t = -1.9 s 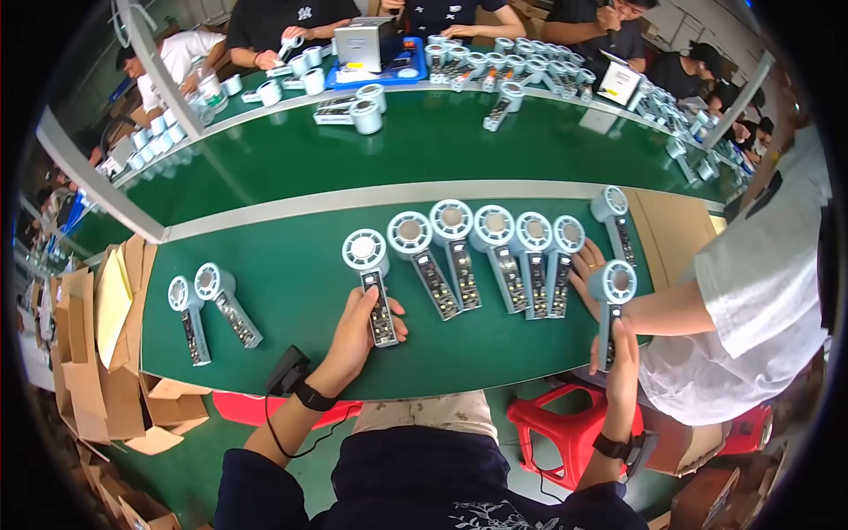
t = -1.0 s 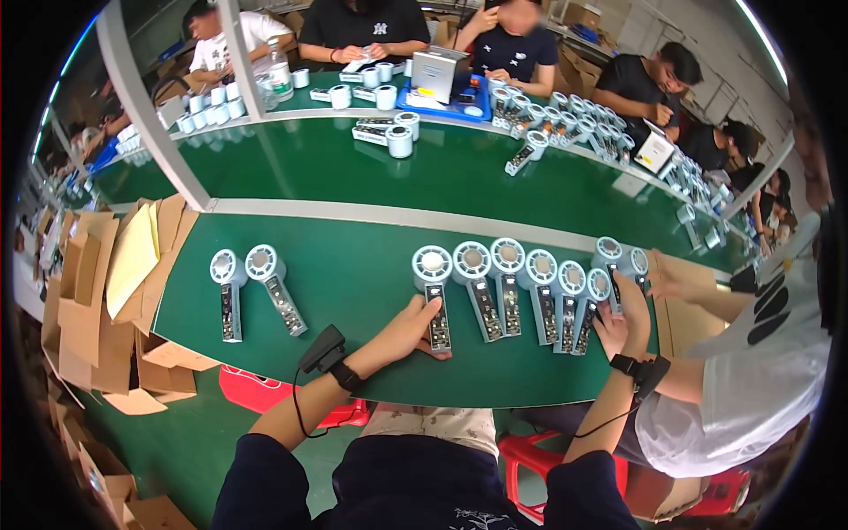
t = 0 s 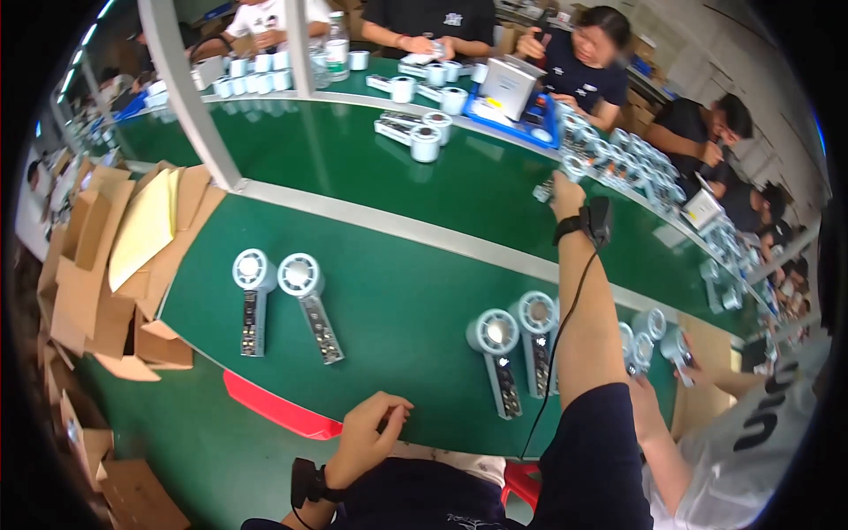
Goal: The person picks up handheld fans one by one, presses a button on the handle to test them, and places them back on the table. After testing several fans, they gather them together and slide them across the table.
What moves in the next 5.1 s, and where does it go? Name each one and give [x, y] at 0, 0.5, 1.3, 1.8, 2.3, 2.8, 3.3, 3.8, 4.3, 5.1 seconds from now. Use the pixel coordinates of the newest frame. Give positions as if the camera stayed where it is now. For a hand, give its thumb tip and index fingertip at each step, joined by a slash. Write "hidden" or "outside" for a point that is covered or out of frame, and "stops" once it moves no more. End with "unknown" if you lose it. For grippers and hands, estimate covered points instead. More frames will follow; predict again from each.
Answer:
light blue handheld fan: [309, 303] [311, 304] [340, 295] [384, 362] [373, 357] [403, 350] [421, 335] [412, 343] [418, 340] [403, 363]
light blue handheld fan: [559, 179] [533, 165] [472, 226] [483, 351] [463, 344] [487, 324] [518, 299] [555, 296] [554, 308] [430, 355]
left hand: [400, 410]/[407, 409] [322, 339]/[307, 330] [354, 306]/[342, 307] [394, 379]/[391, 361] [376, 364]/[396, 351] [416, 366]/[424, 351] [435, 353]/[432, 338] [430, 366]/[429, 359] [438, 370]/[434, 346] [401, 378]/[413, 358]
right hand: [551, 170]/[558, 183] [525, 166]/[527, 177] [506, 238]/[462, 265] [497, 383]/[454, 379] [464, 381]/[444, 386] [466, 371]/[446, 367] [484, 363]/[466, 368] [503, 363]/[491, 363] [507, 371]/[494, 365] [451, 395]/[443, 372]

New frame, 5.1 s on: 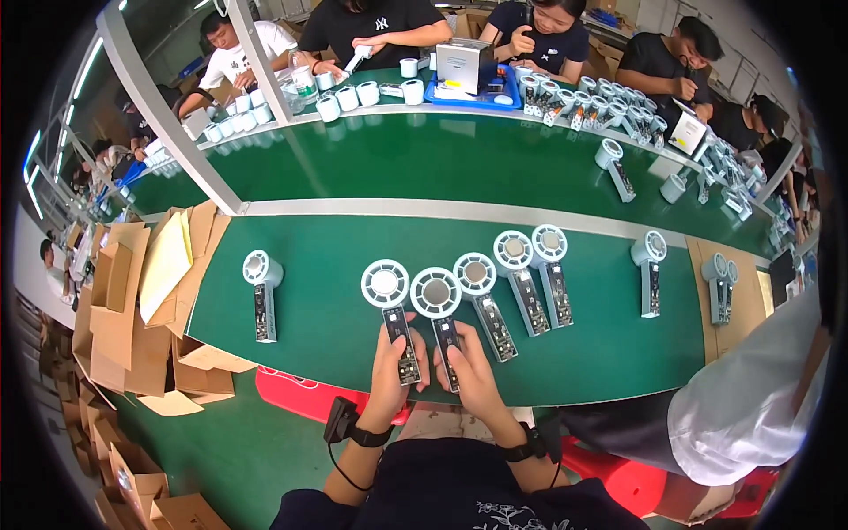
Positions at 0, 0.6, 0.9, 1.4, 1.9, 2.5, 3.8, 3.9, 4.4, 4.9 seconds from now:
light blue handheld fan: [394, 317] [397, 315] [398, 314] [397, 317] [396, 317] [395, 319] [490, 274] [505, 269] [529, 265] [527, 276]
light blue handheld fan: [443, 325] [440, 322] [441, 320] [443, 327] [447, 327] [445, 333] [609, 280] [614, 280] [624, 284] [629, 286]
left hand: [397, 334]/[410, 317] [399, 330]/[411, 312] [402, 330]/[411, 311] [402, 335]/[410, 313] [402, 334]/[411, 314] [398, 335]/[411, 319] [486, 278]/[491, 284] [500, 272]/[504, 279] [523, 267]/[526, 278] [411, 167]/[395, 178]
right hand: [450, 348]/[442, 327] [450, 345]/[441, 325] [451, 342]/[442, 323] [451, 349]/[442, 330] [452, 343]/[439, 334] [448, 349]/[436, 340] [615, 287]/[605, 298] [619, 286]/[610, 297] [627, 288]/[617, 301] [588, 150]/[580, 168]

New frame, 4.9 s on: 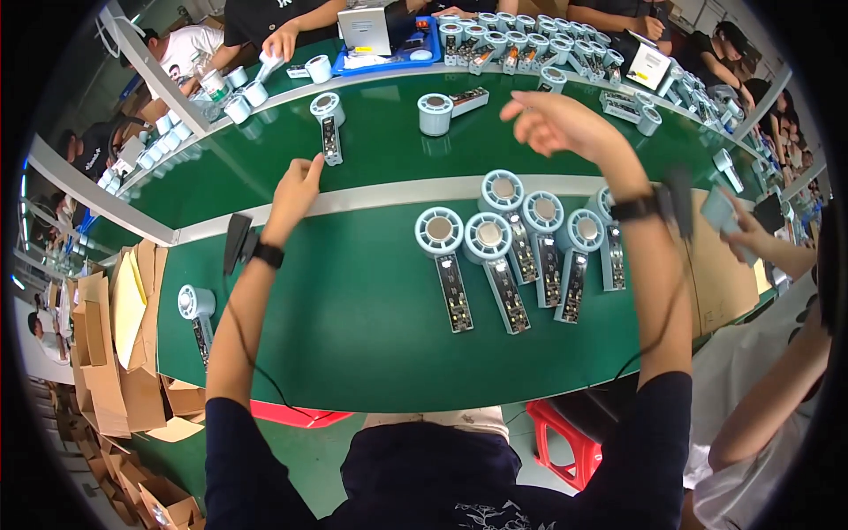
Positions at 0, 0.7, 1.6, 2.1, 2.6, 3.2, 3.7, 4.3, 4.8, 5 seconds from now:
light blue handheld fan: [329, 126] [299, 140] [302, 330] [312, 320] [307, 324] [309, 324] [316, 322] [316, 326] [320, 323] [312, 327]
light blue handheld fan: [449, 110] [417, 111] [356, 306] [366, 309] [360, 314] [360, 314] [366, 313] [364, 320] stops
left hand: [326, 156]/[317, 169] [309, 155]/[311, 161] [312, 345]/[328, 335] [323, 341]/[335, 326] [322, 346]/[332, 329] [323, 345]/[331, 322] [328, 344]/[340, 321] [321, 348]/[339, 318] stops
right hand: [520, 103]/[515, 124] [433, 132]/[429, 121] [375, 323]/[359, 322] [380, 331]/[372, 314] [374, 336]/[367, 316] [375, 339]/[369, 318] [381, 338]/[371, 321] [383, 339]/[370, 323] [378, 339]/[367, 327] [375, 340]/[365, 327]

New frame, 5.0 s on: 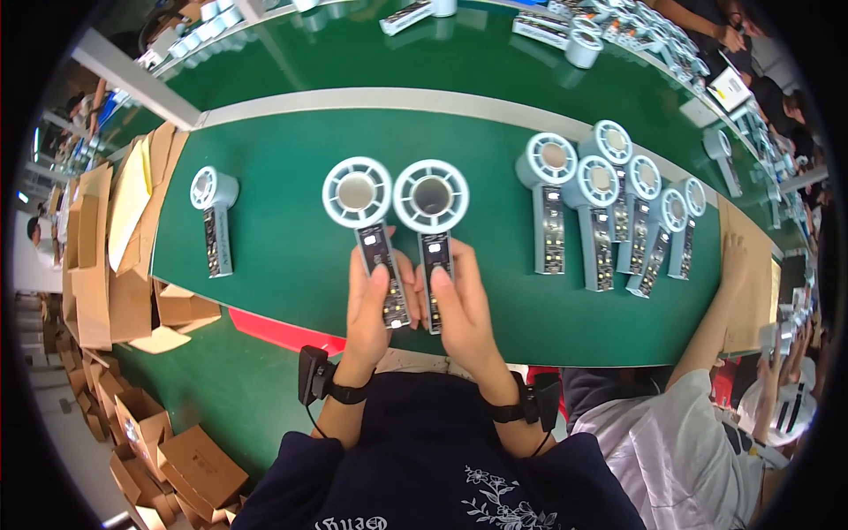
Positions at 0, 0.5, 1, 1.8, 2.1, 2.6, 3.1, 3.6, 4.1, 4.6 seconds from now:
light blue handheld fan: [370, 235] [397, 230] [480, 187] [497, 184] [510, 184] stops
light blue handheld fan: [433, 238] [567, 249] [721, 254] [705, 239] stops
light blue handheld fan: [419, 12] [419, 12] [419, 12] [419, 12] [419, 12] [312, 21] [287, 28] [316, 44] [387, 174] [415, 218]
light blue handheld fan: [721, 159] [721, 159] [721, 159] [721, 159] [721, 159] [671, 121] [651, 106] [658, 84] [535, 133] [517, 137]
left hand: [374, 263]/[393, 233] [382, 233]/[412, 242] [465, 185]/[476, 210] [487, 182]/[490, 219] [474, 164]/[449, 182] [296, 46]/[284, 28] [279, 46]/[270, 44] [292, 76]/[294, 75] [330, 175]/[360, 171] [351, 242]/[373, 223]
right hand: [445, 266]/[430, 248] [559, 257]/[530, 261] [715, 251]/[698, 255] [694, 234]/[679, 242] [695, 216]/[691, 247] [649, 136]/[659, 131] [628, 125]/[633, 123] [630, 84]/[630, 100] [546, 143]/[514, 152] [511, 169]/[482, 163]

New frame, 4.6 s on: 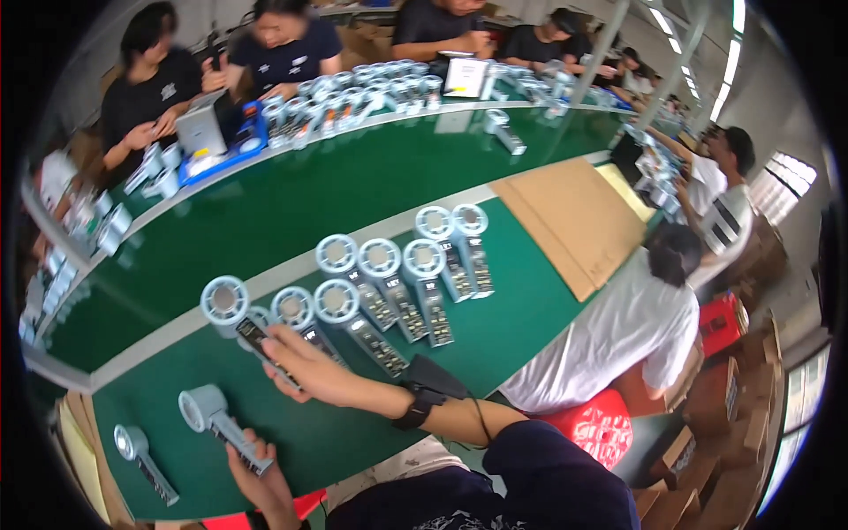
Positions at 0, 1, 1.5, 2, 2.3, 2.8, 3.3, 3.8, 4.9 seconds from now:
light blue handheld fan: [223, 425] [195, 436] [203, 437] [210, 439] [212, 439] [214, 437] [217, 435] [220, 434] [225, 432]
light blue handheld fan: [248, 329] [222, 408] [227, 407] [228, 410] [227, 412] [227, 411] [229, 409] stops
left hand: [225, 446]/[231, 425] [247, 443]/[242, 420] stops
right hand: [264, 348]/[251, 352] [270, 410]/[257, 398] stops

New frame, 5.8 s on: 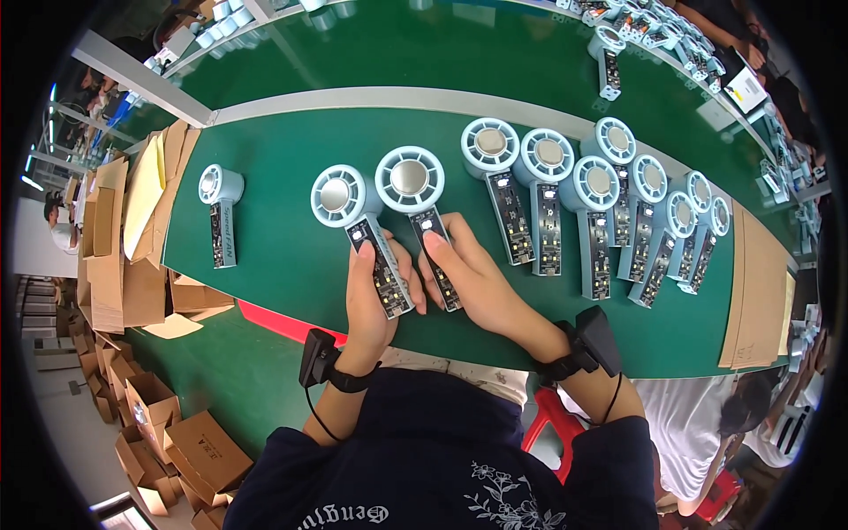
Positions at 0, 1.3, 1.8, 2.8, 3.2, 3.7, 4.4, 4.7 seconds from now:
light blue handheld fan: [360, 232] [374, 233] [401, 223] [485, 229] stops
light blue handheld fan: [423, 219] [551, 254] [738, 278] [710, 256] stops
light blue handheld fan: [607, 60] [607, 60] [607, 60] [607, 60] [449, 22] [294, 74] [391, 225] [409, 208]
light blue handheld fan: [220, 213] [220, 213] [220, 213] [229, 204] [224, 234] [216, 227] [308, 218] [346, 225]
left hand: [362, 242]/[391, 236] [379, 237]/[404, 231] [395, 219]/[422, 227] [229, 221]/[221, 225] [248, 237]/[241, 225] [223, 240]/[230, 222] [306, 238]/[332, 206] [349, 253]/[364, 214]
right hand: [436, 234]/[424, 242] [552, 268]/[555, 239] [750, 278]/[725, 275] [519, 7]/[519, 42] [451, 36]/[470, 44] [367, 44]/[366, 69] [413, 252]/[401, 248] [417, 247]/[409, 232]

